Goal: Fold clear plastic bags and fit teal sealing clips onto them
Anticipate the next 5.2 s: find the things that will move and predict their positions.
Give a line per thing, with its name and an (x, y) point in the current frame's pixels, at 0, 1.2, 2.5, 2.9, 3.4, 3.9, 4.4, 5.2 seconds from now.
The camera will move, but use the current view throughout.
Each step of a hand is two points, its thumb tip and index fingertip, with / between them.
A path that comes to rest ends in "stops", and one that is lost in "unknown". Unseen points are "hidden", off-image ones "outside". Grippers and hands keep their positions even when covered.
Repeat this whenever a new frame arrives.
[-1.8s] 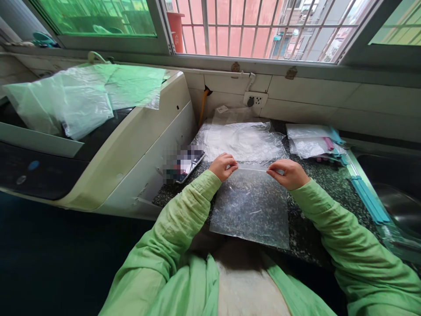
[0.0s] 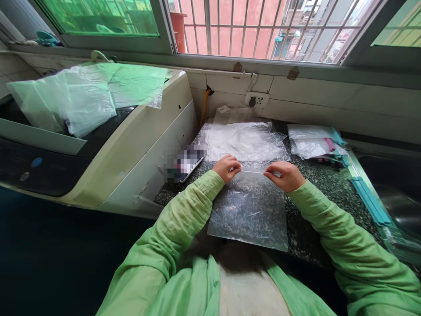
clear plastic zip bag: (249, 205) (249, 204) (245, 207) (247, 206) (242, 208) stops

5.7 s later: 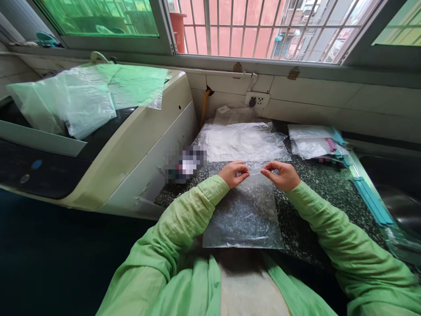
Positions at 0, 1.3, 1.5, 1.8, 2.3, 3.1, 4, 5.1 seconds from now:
left hand: (250, 174)/(248, 176) (254, 170)/(253, 172) (255, 170)/(252, 171) (257, 170)/(255, 170) (255, 166)/(252, 168) (249, 161)/(248, 162) (252, 166)/(251, 168) (257, 172)/(256, 173)
right hand: (260, 170)/(263, 173) (265, 166)/(265, 169) (264, 164)/(265, 168) (261, 165)/(263, 169) (261, 167)/(263, 171) (262, 177)/(265, 183) (265, 183)/(267, 188) (267, 182)/(269, 187)

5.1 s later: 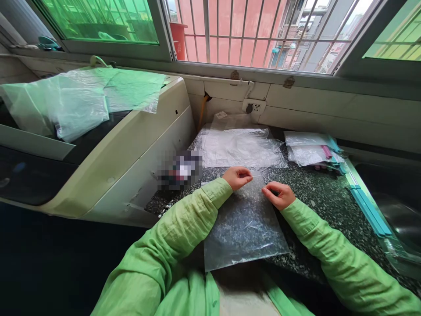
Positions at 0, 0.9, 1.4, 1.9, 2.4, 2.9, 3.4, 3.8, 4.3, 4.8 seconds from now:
right hand: (263, 189)/(265, 194) (266, 184)/(266, 188) (266, 183)/(266, 186) (269, 182)/(268, 186) (266, 184)/(266, 185) (267, 183)/(267, 186) (269, 181)/(269, 185) (266, 184)/(265, 185) stops

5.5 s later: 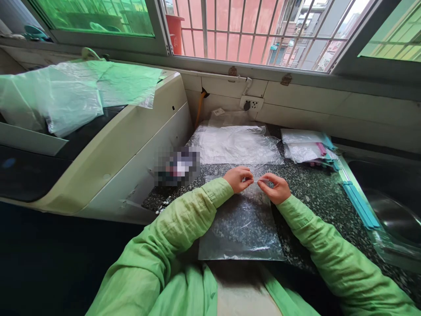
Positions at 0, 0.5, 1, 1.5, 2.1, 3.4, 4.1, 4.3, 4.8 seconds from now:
clear plastic zip bag: (240, 217) (244, 215) (244, 216) (244, 217) (243, 219) (245, 220) (246, 220) (246, 220) (249, 217)

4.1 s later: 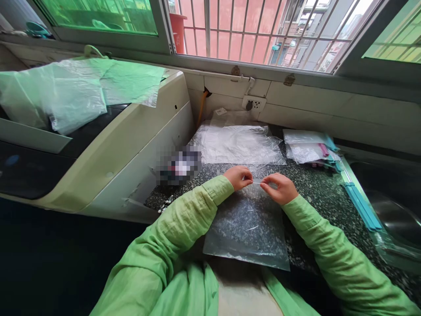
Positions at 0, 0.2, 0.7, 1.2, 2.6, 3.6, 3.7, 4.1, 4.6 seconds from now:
clear plastic zip bag: (248, 219) (248, 220) (251, 217) (251, 218) (253, 216) (249, 212) stops
left hand: (251, 183)/(251, 183) (251, 183)/(251, 183) (249, 180)/(249, 181) (249, 181)/(249, 182) (248, 178)/(247, 179) (251, 171)/(244, 169) stops
right hand: (261, 183)/(262, 185) (260, 183)/(260, 185) (264, 181)/(264, 183) (261, 182)/(262, 185) (262, 182)/(263, 185) (269, 181)/(269, 183) stops

